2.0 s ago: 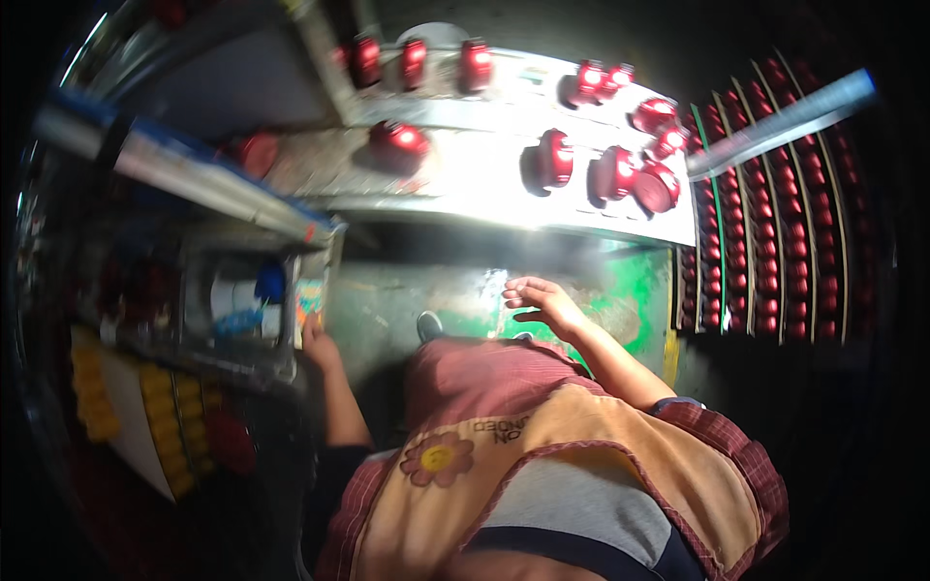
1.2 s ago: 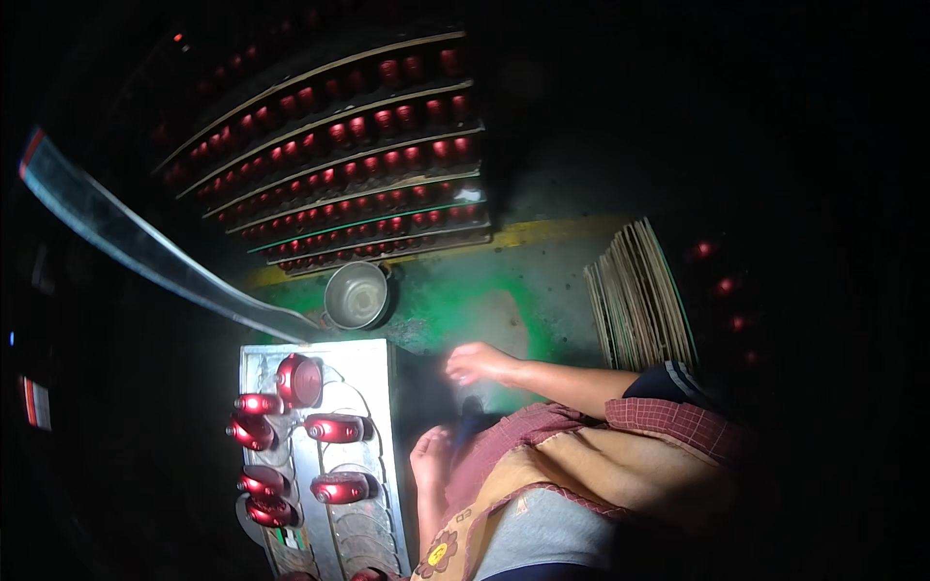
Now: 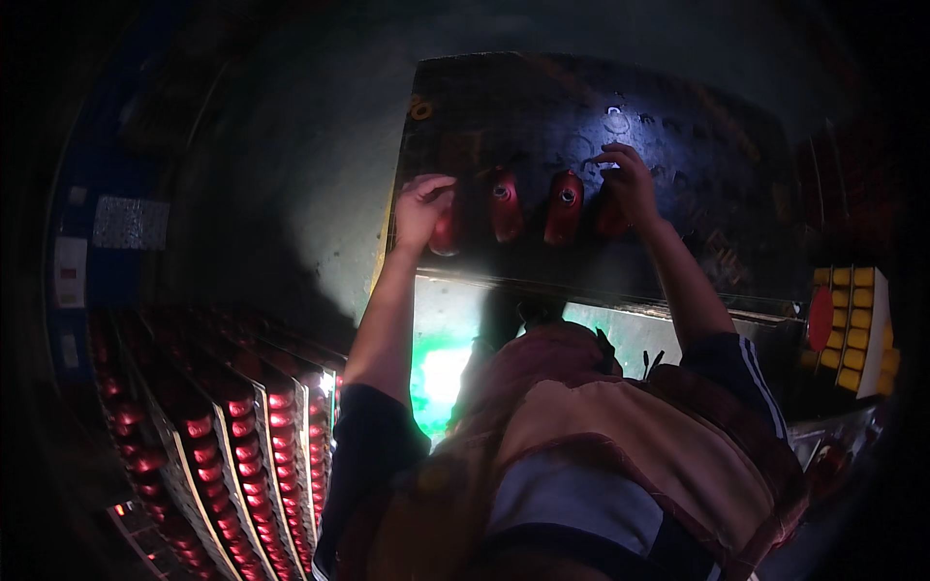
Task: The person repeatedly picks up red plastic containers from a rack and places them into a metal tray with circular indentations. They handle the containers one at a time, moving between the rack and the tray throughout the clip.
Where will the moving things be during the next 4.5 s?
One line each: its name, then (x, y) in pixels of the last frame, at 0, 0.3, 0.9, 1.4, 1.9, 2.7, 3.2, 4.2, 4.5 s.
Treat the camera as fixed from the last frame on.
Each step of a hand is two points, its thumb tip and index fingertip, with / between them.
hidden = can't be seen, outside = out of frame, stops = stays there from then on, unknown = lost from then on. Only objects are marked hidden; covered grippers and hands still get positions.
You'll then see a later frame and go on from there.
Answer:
round red bottle: (443, 227) (447, 224) (510, 236) (481, 453) outside outside outside outside hidden
round red bottle: (504, 206) (504, 206) (497, 200) (441, 441) outside outside outside outside outside
round red bottle: (564, 208) (564, 208) (566, 225) (489, 348) outside outside outside stops
round red bottle: (613, 212) (615, 208) (622, 225) (532, 316) outside outside outside outside outside
left hand: (449, 193)/(452, 177) (472, 192)/(468, 174) (512, 220)/(516, 204) (475, 443)/(456, 427) outside outside outside outside outside
right hand: (604, 176)/(600, 161) (604, 172)/(605, 163) (583, 201)/(574, 188) (502, 289)/(484, 288) (464, 554)/(457, 563) (516, 578)/outside outside outside outside

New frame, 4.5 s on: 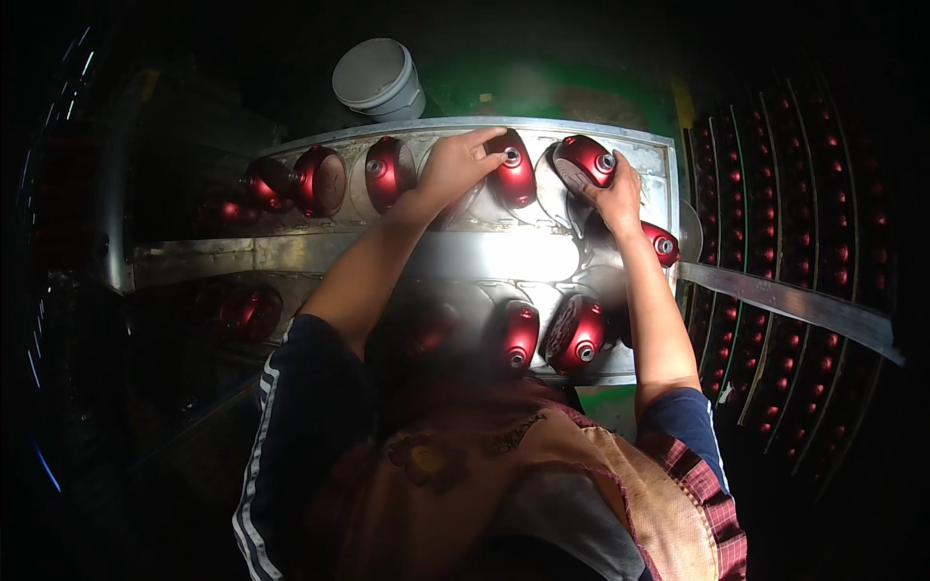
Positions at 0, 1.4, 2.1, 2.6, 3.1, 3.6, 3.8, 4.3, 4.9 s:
round red bottle: (510, 167) (332, 242) (332, 242) (332, 242) (332, 242) hidden hidden hidden hidden
round red bottle: (657, 244) (657, 244) (657, 244) (657, 244) (520, 205) (409, 245) (394, 237) (394, 237) hidden
round red bottle: (583, 164) (427, 229) (427, 229) (427, 229) (427, 229) (427, 229) (427, 229) hidden hidden
round red bottle: hidden (321, 338) (418, 333) (658, 414) stops
round red bottle: hidden (389, 379) (501, 387) (557, 384) (634, 362) (681, 371) (723, 435) stops
round red bottle: hidden hidden hidden hidden hidden (392, 527) (392, 527) (394, 316) (482, 223)
round red bottle: hidden hidden hidden hidden hidden (577, 501) (577, 501) (630, 464) (688, 430)
round red bottle: hidden hidden hidden hidden hidden (384, 400) (384, 400) (384, 400) (616, 380)
left hand: (499, 158)/(502, 133) (356, 328)/(322, 305) (439, 339)/(397, 316) (470, 365)/(434, 340) (538, 185)/(529, 165) (452, 277)/(428, 248) (349, 414)/(306, 408) (441, 375)/(388, 378) (631, 369)/(628, 352)
right hand: (586, 188)/(618, 151) (447, 361)/(438, 323) (506, 345)/(517, 308) (546, 350)/(539, 327) (617, 340)/(645, 311) (680, 341)/(703, 314) (719, 347)/(735, 322) (615, 369)/(620, 337) (676, 334)/(678, 315)

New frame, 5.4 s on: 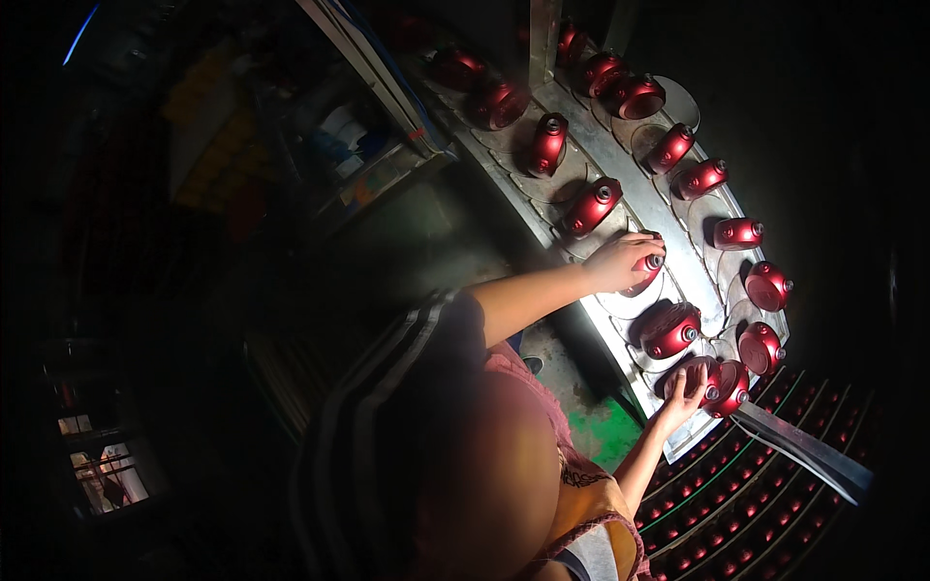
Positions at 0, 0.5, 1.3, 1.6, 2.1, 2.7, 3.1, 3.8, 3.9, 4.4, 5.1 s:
round red bottle: (639, 264) (683, 324) hidden hidden hidden hidden hidden hidden hidden hidden hidden
blue plastic bottle: hidden (298, 176) (294, 171) (284, 155) (306, 154) (333, 146) stops
round red bottle: hidden hidden hidden hidden hidden (474, 106) (474, 106) (474, 106) (474, 106) (474, 106) (560, 197)
left hand: (643, 274)/(658, 256) (529, 326)/(532, 319) (323, 178)/(319, 189) (286, 160)/(300, 167) (301, 156)/(309, 169) (303, 229)/(305, 226) (418, 261)/(424, 257) (668, 423)/(666, 423) (670, 419)/(668, 416) (492, 250)/(497, 230) (548, 201)/(569, 187)
right hand: (684, 372)/(703, 365) (686, 441)/(696, 428) (557, 374)/(569, 361) (506, 309)/(521, 300) (473, 274)/(484, 269) (521, 371)/(527, 356) (576, 467)/(584, 452) (629, 579)/(634, 574) (632, 568)/(637, 563) (673, 511)/(676, 498) (622, 296)/(633, 281)

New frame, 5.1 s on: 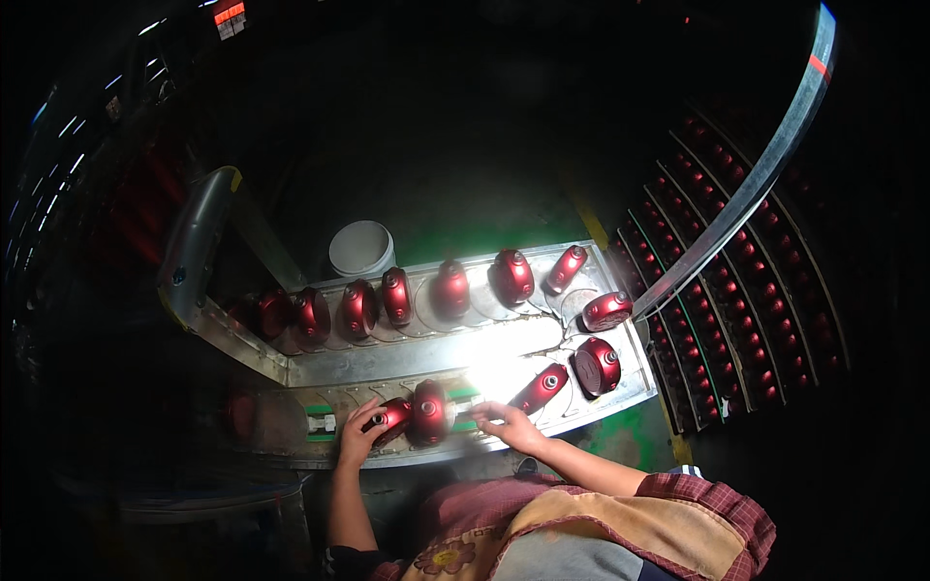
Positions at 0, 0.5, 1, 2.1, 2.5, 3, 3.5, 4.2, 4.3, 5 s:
round red bottle: (387, 421) (408, 419) (447, 414) (137, 542) (137, 542) (137, 542) (137, 542) (137, 542) (137, 542) hidden
round red bottle: (427, 413) (464, 407) (502, 399) (332, 541) (154, 577) hidden hidden hidden hidden hidden
left hand: (385, 431)/(382, 410) (411, 420)/(399, 406) (450, 416)/(434, 398) (426, 523)/(424, 517) (414, 536)/(415, 527) outside outside outside outside outside
right hand: (478, 426)/(471, 410) (458, 415)/(450, 392) (502, 403)/(498, 389) (480, 451)/(476, 426) (485, 532)/(488, 491) outside/(584, 541) outside outside outside unknown

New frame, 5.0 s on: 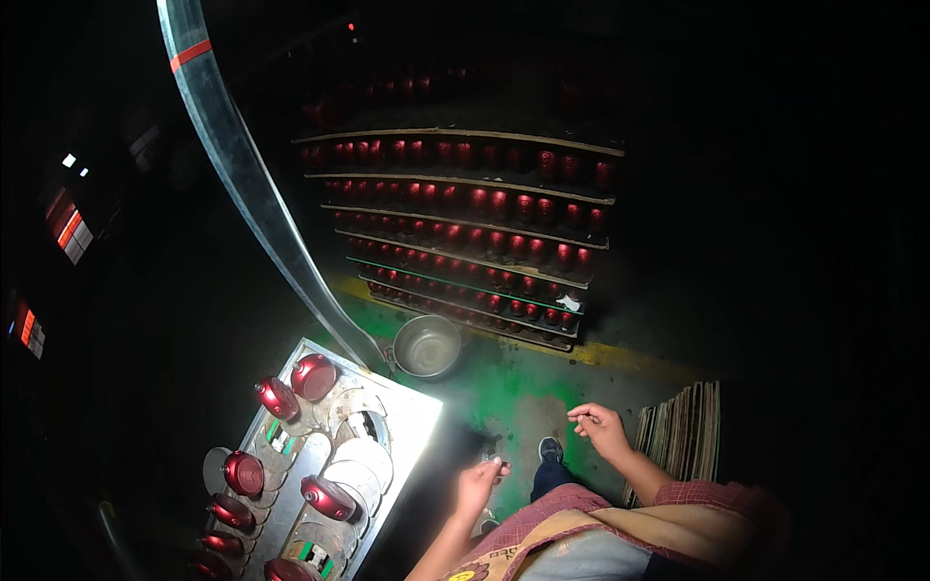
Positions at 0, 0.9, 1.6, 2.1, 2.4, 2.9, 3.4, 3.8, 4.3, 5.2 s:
round red bottle: hidden hidden (411, 102) (416, 101) (366, 139) (362, 246) (362, 259) (362, 270) (359, 167) (474, 100)
round red bottle: hidden hidden (435, 104) (454, 105) (427, 85) (401, 186) (396, 214) (395, 219) (481, 112) (526, 118)
left hand: (498, 461)/(506, 471) (397, 97)/(394, 90) (424, 98)/(422, 82) (414, 103)/(406, 84) (358, 134)/(344, 131) (358, 246)/(372, 241) unknown
right hand: (578, 418)/(568, 414) (494, 80)/(485, 70) (424, 95)/(429, 87) (445, 93)/(448, 80) (442, 68)/(440, 62) (414, 172)/(394, 175) (406, 204)/(387, 208) (405, 209)/(387, 210) (488, 98)/(480, 89) (526, 124)/(517, 100)

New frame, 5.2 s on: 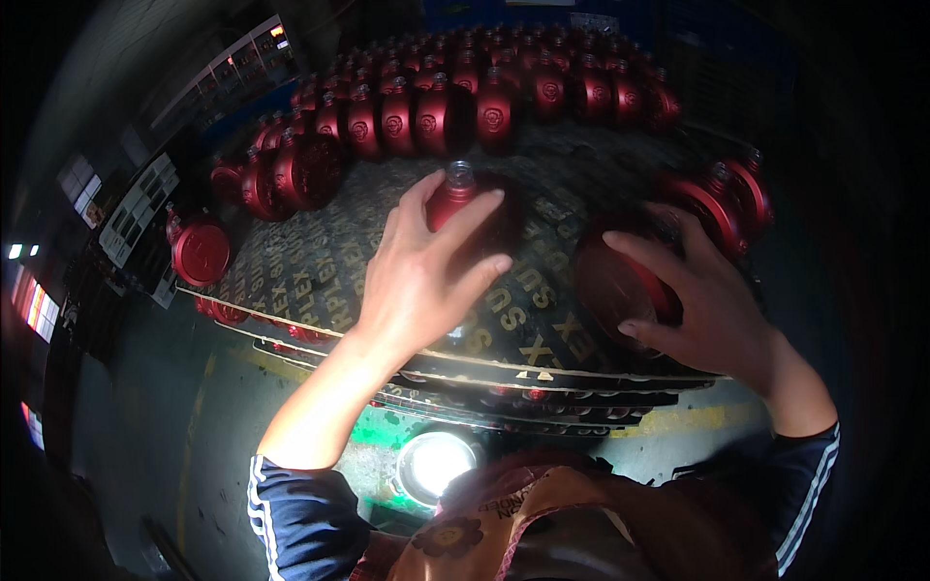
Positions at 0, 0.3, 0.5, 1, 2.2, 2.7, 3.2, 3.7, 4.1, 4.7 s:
round red bottle: (440, 119) (440, 119) (451, 115) (377, 163) (271, 277) (288, 470) (336, 475) (335, 482) (186, 399) (327, 200)
round red bottle: (496, 116) (496, 116) (496, 116) (496, 116) (514, 37) (309, 389) (371, 409) (361, 439) (507, 282) (604, 108)
left hand: (484, 249)/(483, 190) (425, 109)/(416, 81) (463, 120)/(453, 82) (381, 176)/(379, 123) (277, 279)/(241, 245) (255, 456)/(248, 428) (334, 484)/(350, 463) (331, 492)/(344, 472) (149, 421)/(145, 380) (329, 187)/(315, 127)
right hand: (641, 328)/(621, 241) (646, 338)/(614, 262) (640, 341)/(611, 268) (567, 106)/(542, 68) (529, 6)/outside (410, 338)/(345, 315) (375, 397)/(343, 413) (365, 412)/(335, 414) unknown

